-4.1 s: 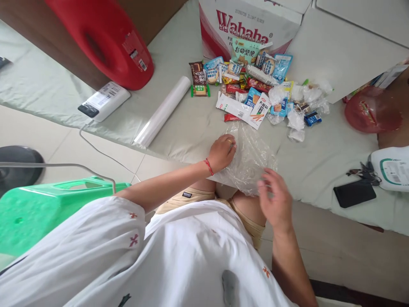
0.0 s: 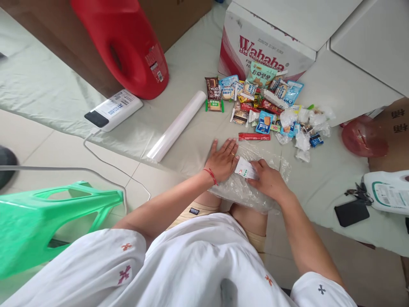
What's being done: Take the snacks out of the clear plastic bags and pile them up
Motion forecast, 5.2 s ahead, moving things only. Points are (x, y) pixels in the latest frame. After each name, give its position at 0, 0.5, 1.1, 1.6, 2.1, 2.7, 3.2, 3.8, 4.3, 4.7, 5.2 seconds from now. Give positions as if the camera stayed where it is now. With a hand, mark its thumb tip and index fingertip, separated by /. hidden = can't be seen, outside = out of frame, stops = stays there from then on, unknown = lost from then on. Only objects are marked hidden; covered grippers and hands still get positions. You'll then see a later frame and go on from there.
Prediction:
clear plastic wrap sheet: (251, 183) (250, 177) (251, 177) (251, 185) (252, 177) (247, 179) (250, 182) (253, 183) (250, 177) (251, 177) (248, 173)
white snack packet: (245, 169) (256, 176) (256, 176) (256, 176) (256, 176) (256, 176) (256, 176) (256, 176) (250, 173) stops
blue cracker packet: (265, 122) (266, 121) (276, 153) (250, 172) (255, 175) (255, 175) (255, 175) (257, 176) (254, 173) stops
left hand: (238, 156)/(240, 145) (241, 158)/(239, 145) (240, 158)/(240, 145) (241, 158)/(239, 145) (240, 150)/(239, 141) (240, 150)/(245, 150) (222, 177)/(230, 178) (236, 176)/(245, 174) (235, 173)/(244, 170) (240, 196)/(238, 173) (232, 160)/(226, 169)
right hand: (250, 179)/(251, 164) (264, 129)/(274, 127) (271, 162)/(273, 145) (252, 183)/(250, 164) (265, 154)/(268, 141) (270, 162)/(269, 156) (276, 198)/(268, 193) (258, 206)/(249, 205) (261, 166)/(259, 168) stops

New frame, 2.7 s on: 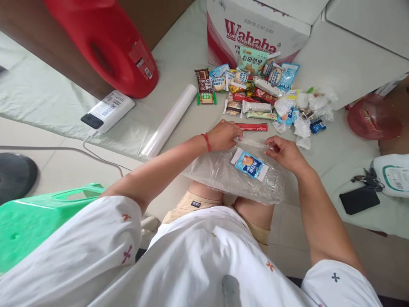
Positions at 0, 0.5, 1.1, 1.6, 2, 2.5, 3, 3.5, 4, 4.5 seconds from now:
clear plastic wrap sheet: (243, 171) (246, 174) (249, 174) (246, 168) (247, 168) (244, 164) (250, 164) (254, 164) (249, 165) (263, 173)
white snack packet: (250, 165) (250, 165) (250, 167) (244, 164) (246, 163) (243, 163) (248, 163) (235, 159) (250, 166) (260, 171)
blue cracker packet: (249, 164) (249, 164) (251, 166) (248, 163) (249, 164) (247, 163) (249, 163) (239, 159) (249, 166) (256, 168)
left hand: (233, 142)/(240, 141) (217, 170)/(226, 171) (231, 169)/(241, 166) (229, 165)/(240, 162) (235, 188)/(234, 165) (225, 152)/(221, 162) (221, 150)/(219, 149) (220, 147)/(218, 149) (240, 156)/(247, 158) (252, 164)/(250, 162)
right hand: (265, 151)/(265, 145) (274, 188)/(266, 183) (255, 197)/(247, 196) (257, 157)/(255, 158) (257, 157)/(256, 159) (257, 158)/(256, 160) (271, 158)/(270, 154) (235, 171)/(230, 156) (253, 164)/(248, 153) (272, 172)/(272, 174)

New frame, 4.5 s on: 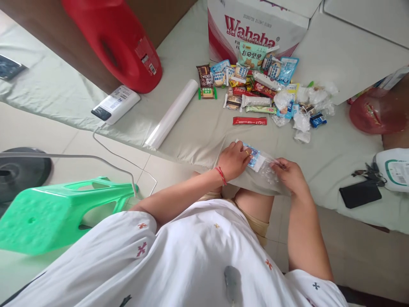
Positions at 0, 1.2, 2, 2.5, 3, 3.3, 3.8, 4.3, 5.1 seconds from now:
clear plastic wrap sheet: (261, 165) (253, 153) (252, 150) (246, 149) (244, 152) (244, 151) (241, 159) (242, 165) (245, 167)
white snack packet: (258, 162) (253, 153) (252, 150) (246, 149) (244, 152) (244, 151) (241, 159) (242, 165) (246, 167)
blue cracker packet: (254, 159) (250, 156) (251, 151) (243, 155) (234, 160) (236, 160) (232, 162) (234, 166) (237, 172)
left hand: (250, 156)/(248, 155) (252, 149)/(248, 150) (244, 143)/(248, 146) (249, 147)/(246, 144) (252, 140)/(255, 136) (248, 151)/(254, 132) (242, 145)/(254, 131) (249, 153)/(254, 141) (253, 153)/(258, 144)
right hand: (270, 164)/(270, 166) (242, 163)/(259, 142) (246, 162)/(242, 149) (253, 150)/(250, 145) (250, 151)/(247, 147) (247, 155)/(246, 154) (243, 165)/(237, 160) (243, 165)/(238, 165) (250, 178)/(249, 173)

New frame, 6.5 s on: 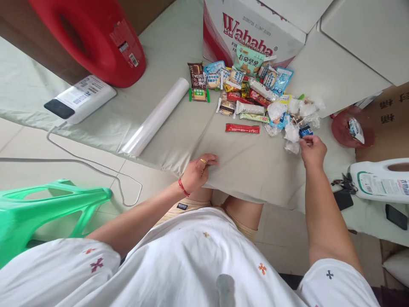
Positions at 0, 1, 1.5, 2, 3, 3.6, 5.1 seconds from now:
clear plastic wrap sheet: (292, 132) (270, 150) (275, 166) (257, 170) (249, 186) (255, 183) (257, 184)
left hand: (205, 167)/(217, 159) (259, 141)/(254, 138) (273, 160)/(266, 164) (255, 165)/(242, 165) (246, 190)/(238, 190) (245, 176)/(236, 175) (254, 175)/(241, 185)
right hand: (298, 141)/(301, 139) (281, 159)/(283, 163) (282, 172)/(282, 175) (269, 174)/(269, 173) (265, 185)/(257, 188) (271, 182)/(265, 188) (280, 194)/(279, 189)

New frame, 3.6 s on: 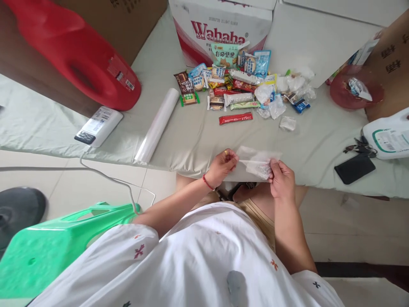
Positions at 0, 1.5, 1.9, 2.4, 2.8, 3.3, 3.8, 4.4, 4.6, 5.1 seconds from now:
clear plastic wrap sheet: (257, 164) (258, 162) (246, 161) (244, 147) (248, 141) (245, 148) (237, 149) (244, 148) (250, 148) (248, 156)
left hand: (244, 157)/(237, 160) (248, 151)/(242, 166) (234, 144)/(237, 164) (206, 124)/(221, 139) (261, 179)/(259, 165) (245, 141)/(231, 122) (222, 131)/(215, 133) (225, 114)/(219, 123) (240, 122)/(233, 127) (245, 137)/(243, 125)
right hand: (271, 158)/(269, 167) (282, 167)/(282, 164) (256, 159)/(255, 159) (282, 147)/(287, 149) (260, 144)/(255, 148) (258, 148)/(257, 152) (265, 148)/(264, 152) (273, 143)/(276, 146) (278, 144)/(280, 147) (276, 131)/(273, 119)

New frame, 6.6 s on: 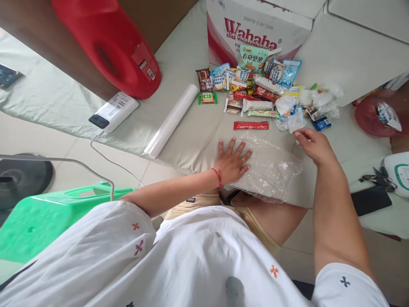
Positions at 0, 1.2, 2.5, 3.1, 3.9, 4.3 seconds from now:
clear plastic wrap sheet: (265, 169) (255, 162) (257, 158) (259, 156) stops
left hand: (249, 166)/(251, 151) (233, 153)/(238, 141) unknown
right hand: (290, 134)/(288, 136) (285, 168)/(288, 157) (240, 170)/(234, 168) (235, 158)/(233, 158) (235, 162)/(233, 163) (236, 167)/(236, 163)

